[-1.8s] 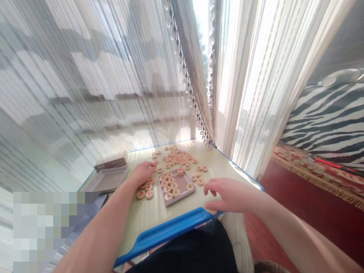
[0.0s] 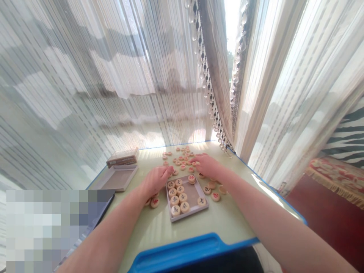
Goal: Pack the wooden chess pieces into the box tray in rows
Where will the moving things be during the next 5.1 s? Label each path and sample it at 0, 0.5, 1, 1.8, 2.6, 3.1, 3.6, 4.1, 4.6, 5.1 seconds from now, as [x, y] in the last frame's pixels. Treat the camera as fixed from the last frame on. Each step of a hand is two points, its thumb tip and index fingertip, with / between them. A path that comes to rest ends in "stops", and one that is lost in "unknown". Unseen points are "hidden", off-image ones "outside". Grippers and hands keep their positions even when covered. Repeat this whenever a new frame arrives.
round wooden chess piece with red character: [192, 179] [192, 179] [194, 181] [195, 192] [195, 192] [195, 192] [195, 192] [195, 192] [196, 190] [196, 187]
right hand: [197, 165]/[190, 163] [192, 171]/[192, 171] [196, 183]/[191, 182] [194, 180]/[193, 176] [194, 181]/[193, 178] [194, 182]/[189, 178] [191, 183]/[191, 187] [190, 182]/[188, 185] [198, 196]/[192, 194] [202, 191]/[193, 190]

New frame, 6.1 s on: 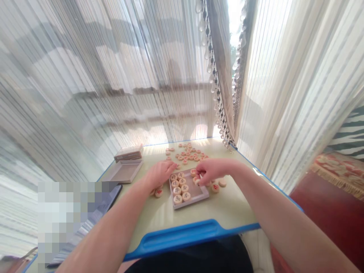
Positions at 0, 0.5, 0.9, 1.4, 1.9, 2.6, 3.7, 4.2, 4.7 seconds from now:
left hand: [176, 164]/[173, 172] [176, 164]/[173, 171] [176, 164]/[173, 172] [177, 164]/[174, 171] [177, 164]/[174, 171] [171, 161]/[172, 158] [172, 160]/[174, 158] stops
right hand: [202, 185]/[203, 181] [210, 168]/[211, 167] [206, 165]/[205, 164] [202, 159]/[199, 156] [211, 156]/[206, 152] [207, 157]/[202, 154] [207, 177]/[214, 173] [211, 181]/[212, 172] [215, 184]/[213, 176]

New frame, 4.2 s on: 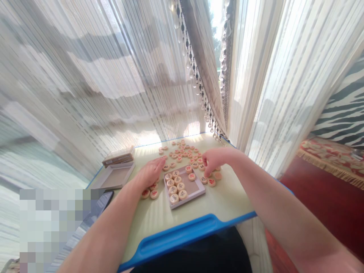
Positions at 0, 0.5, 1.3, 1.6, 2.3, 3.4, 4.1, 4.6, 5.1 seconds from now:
round wooden chess piece with red character: [212, 182] [212, 182] [212, 182] [212, 182] [212, 182] [212, 182] [206, 183] [192, 174] [191, 176]
right hand: [206, 177]/[207, 168] [210, 179]/[207, 171] [219, 181]/[225, 172] [216, 183]/[222, 177] [216, 173]/[217, 173] [209, 182]/[206, 178] [207, 188]/[209, 180] [193, 178]/[197, 174] [192, 179]/[197, 173]

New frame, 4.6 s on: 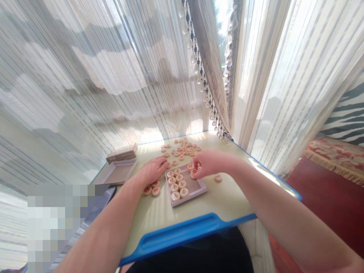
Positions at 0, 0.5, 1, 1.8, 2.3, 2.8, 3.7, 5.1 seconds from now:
left hand: [169, 163]/[169, 162] [170, 164]/[170, 163] [170, 165]/[169, 162] [170, 165]/[169, 162] [170, 165]/[169, 163] [170, 165]/[169, 162] [160, 160]/[162, 159] [164, 162]/[163, 168]
right hand: [196, 177]/[199, 172] [194, 178]/[199, 172] [196, 178]/[191, 176] [194, 178]/[194, 173] [195, 177]/[191, 172] [195, 177]/[191, 173] [200, 152]/[195, 147] [191, 152]/[192, 154]

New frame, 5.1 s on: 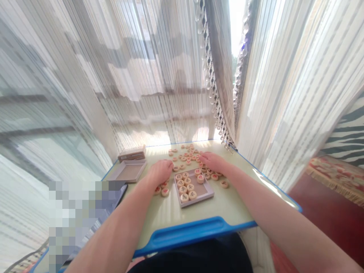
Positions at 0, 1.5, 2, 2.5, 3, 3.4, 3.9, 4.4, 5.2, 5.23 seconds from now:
left hand: [174, 164]/[172, 170] [183, 159]/[181, 162] [182, 159]/[181, 161] [182, 163]/[181, 163] [180, 161]/[185, 158] [178, 164]/[183, 162] [176, 163]/[179, 163] [177, 163]/[180, 162] [186, 159]/[186, 153] [186, 159]/[187, 153]

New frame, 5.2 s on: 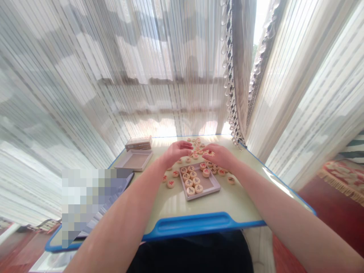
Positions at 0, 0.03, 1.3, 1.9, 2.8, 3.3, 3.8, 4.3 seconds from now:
small wooden chess disc: hidden hidden hidden [190, 156] [195, 156] [199, 148] stops
left hand: [192, 152]/[192, 146] [192, 152]/[192, 146] [197, 153]/[199, 147] [187, 155]/[191, 154] [194, 158]/[194, 161] [201, 149]/[203, 152] [200, 153]/[202, 150] [199, 148]/[201, 149]
right hand: [203, 156]/[201, 151] [203, 156]/[200, 152] [201, 156]/[195, 153] [202, 158]/[204, 163] [208, 157]/[207, 154] [201, 151]/[199, 142] [201, 151]/[200, 150] [202, 153]/[198, 149]

